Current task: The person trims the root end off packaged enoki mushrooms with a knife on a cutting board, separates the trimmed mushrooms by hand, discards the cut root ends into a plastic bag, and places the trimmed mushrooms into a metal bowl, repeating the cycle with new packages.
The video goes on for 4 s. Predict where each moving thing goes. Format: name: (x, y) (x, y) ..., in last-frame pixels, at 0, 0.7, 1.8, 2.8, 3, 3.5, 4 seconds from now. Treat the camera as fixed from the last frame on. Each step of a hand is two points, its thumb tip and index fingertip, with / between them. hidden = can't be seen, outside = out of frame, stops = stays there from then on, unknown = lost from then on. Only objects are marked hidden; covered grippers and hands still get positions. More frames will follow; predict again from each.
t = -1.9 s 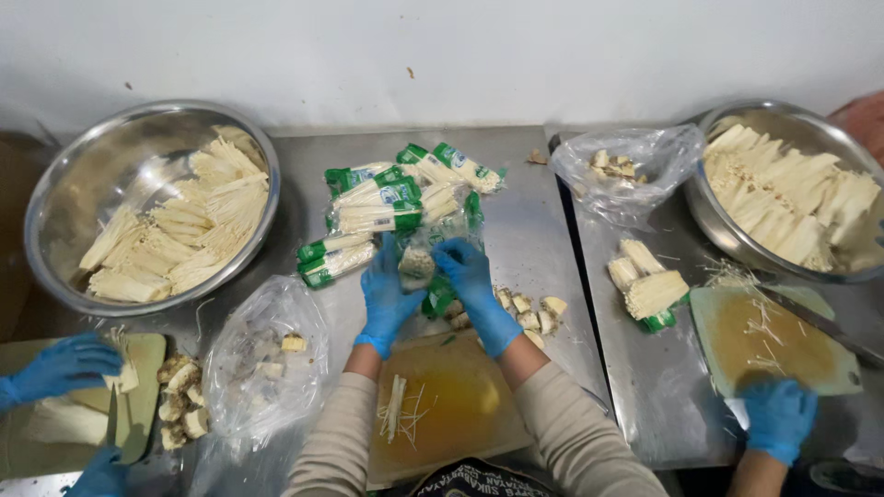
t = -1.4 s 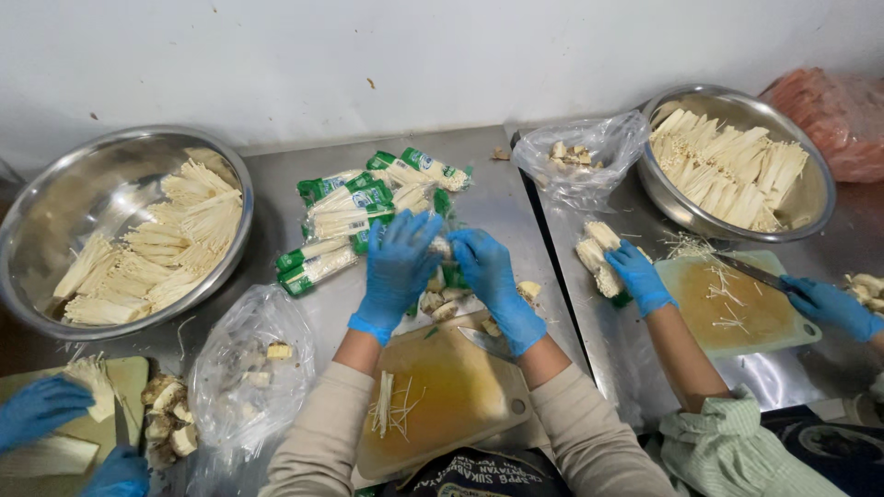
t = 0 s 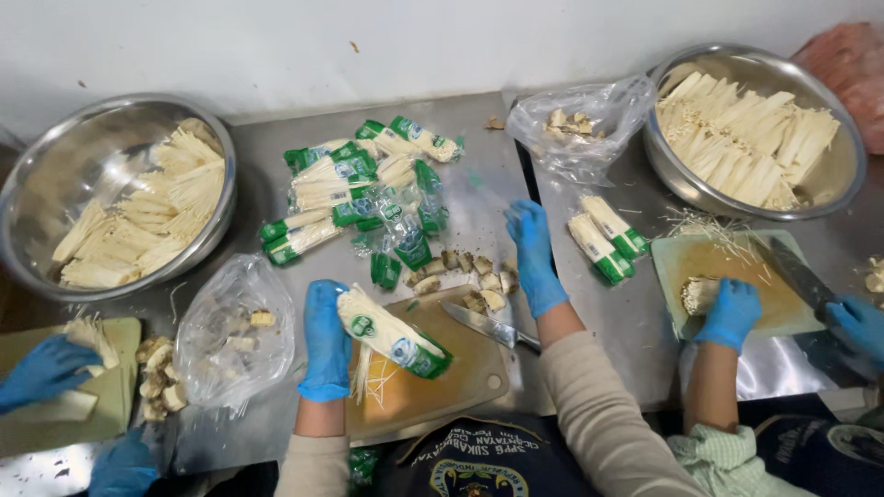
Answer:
bunch of enoki mushrooms: (391, 333) (428, 366) (473, 278) (463, 278) (458, 277) (466, 276) (478, 272)
green and clear plastic wrapper: (401, 341) (432, 376) (469, 291) (461, 287) (456, 286) (464, 289) (468, 291)
left hand: (330, 288)/(337, 292) (399, 307)/(405, 312) (470, 322)/(464, 320) (445, 291)/(445, 289) (442, 286)/(444, 282) (455, 297)/(457, 291) (453, 288)/(454, 283)
right hand: (520, 215)/(524, 199) (460, 366)/(454, 360) (495, 282)/(470, 276) (479, 288)/(462, 266) (473, 304)/(462, 278) (467, 296)/(454, 291) (469, 293)/(453, 288)

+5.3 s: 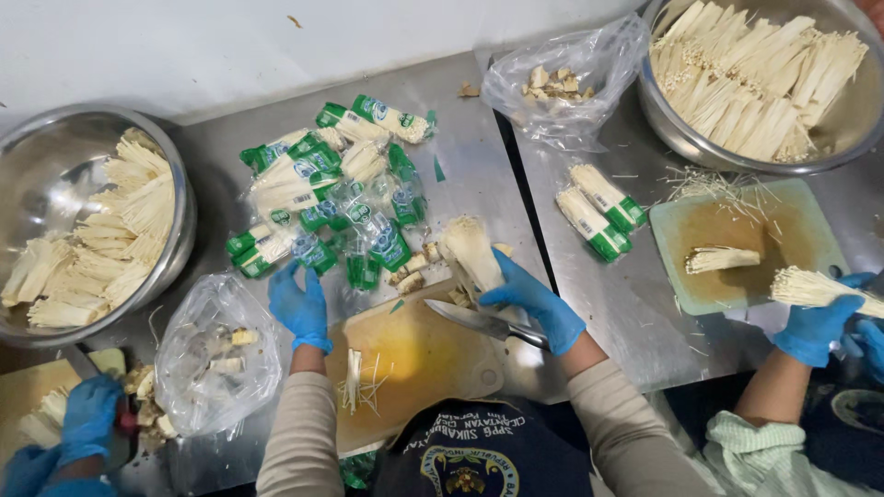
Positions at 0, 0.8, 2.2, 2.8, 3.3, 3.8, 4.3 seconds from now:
bunch of enoki mushrooms: (472, 257) (406, 260) (284, 391) (342, 352) (437, 325) stops
green and clear plastic wrapper: (309, 254) (310, 286) stops
steel kitchen knife: (486, 323) (486, 323) (486, 323) (460, 338) (481, 298) (478, 329) (476, 336)
orange-stained cutting board: (409, 364) (409, 364) (389, 367) (402, 362) stops
left hand: (312, 267)/(295, 263) (420, 276)/(409, 249) (301, 387)/(301, 355) (355, 345)/(360, 323) (445, 334)/(436, 321) (459, 343)/(432, 307) (458, 334)/(437, 304)
right hand: (482, 302)/(473, 253) (470, 262)/(467, 251) (413, 338)/(399, 319) (489, 353)/(491, 338) (499, 313)/(498, 299) (490, 355)/(492, 335) (490, 361)/(491, 350)

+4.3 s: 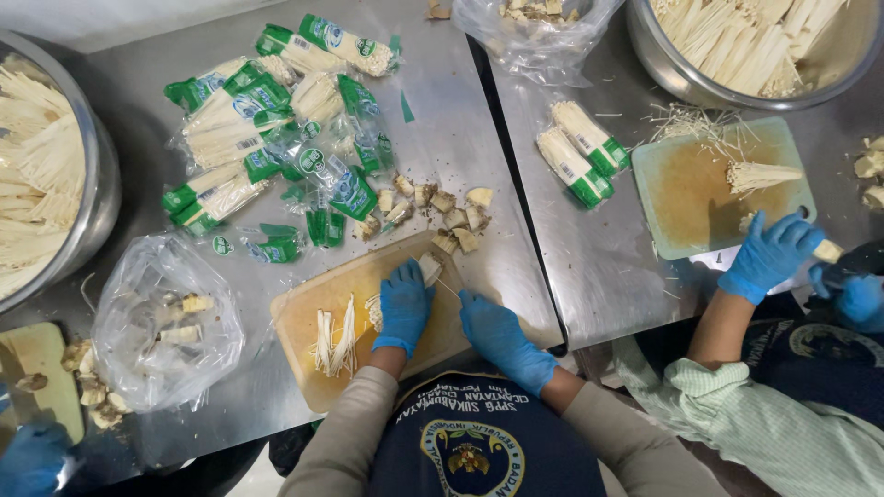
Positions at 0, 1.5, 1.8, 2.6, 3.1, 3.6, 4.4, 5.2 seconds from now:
bunch of enoki mushrooms: (413, 283) (406, 260) (443, 233) (599, 165) stops
steel kitchen knife: (453, 291) (451, 282) (451, 282) (451, 282) (451, 282) (443, 281) (431, 281) (440, 281)
green and clear enoki package: hidden hidden hidden (228, 139) (228, 139) (214, 125) (182, 144) (418, 360)
left hand: (433, 288)/(410, 258) (416, 266)/(397, 247) (455, 241)/(416, 207) (332, 265)/(312, 254) (243, 197)/(199, 167) (245, 140)/(226, 103) (231, 145)/(218, 133) (390, 301)/(401, 289)
right hand: (467, 315)/(468, 304) (411, 309)/(413, 268) (434, 256)/(430, 236) (605, 147)/(616, 137) (495, 251)/(494, 233) (463, 298)/(456, 287) (437, 273)/(429, 252) (425, 278)/(413, 272)

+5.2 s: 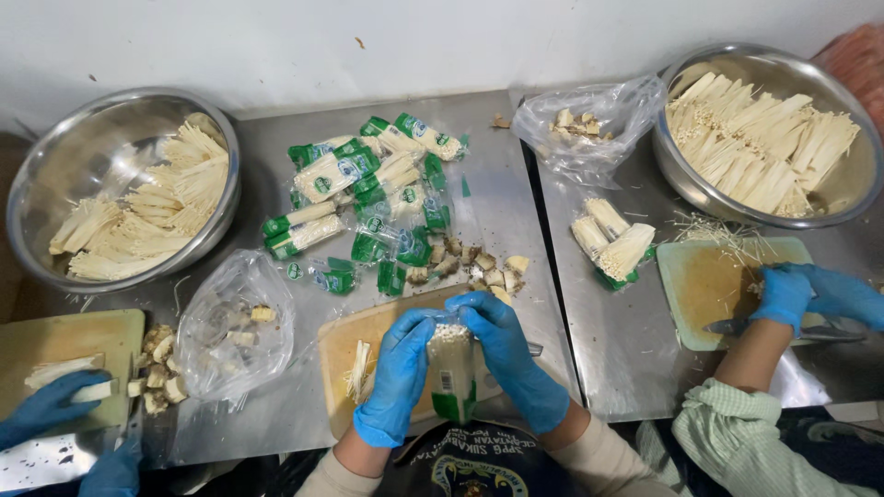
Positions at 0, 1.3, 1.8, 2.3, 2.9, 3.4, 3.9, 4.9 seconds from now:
green and clear enoki package: (452, 370) (449, 346) (448, 370) (445, 377) (420, 352) (410, 358) (421, 348) (452, 326)
left hand: (432, 325)/(443, 316) (448, 334)/(447, 324) (443, 361)/(447, 348) (442, 369)/(441, 364) (392, 366)/(395, 362) (369, 383)/(373, 379) (390, 361)/(394, 357) (428, 321)/(429, 308)
right hand: (464, 312)/(455, 305) (455, 329)/(458, 331) (451, 353)/(450, 347) (452, 361)/(457, 362) (495, 334)/(488, 337) (576, 284)/(574, 275) (441, 344)/(440, 337) (456, 340)/(459, 308)

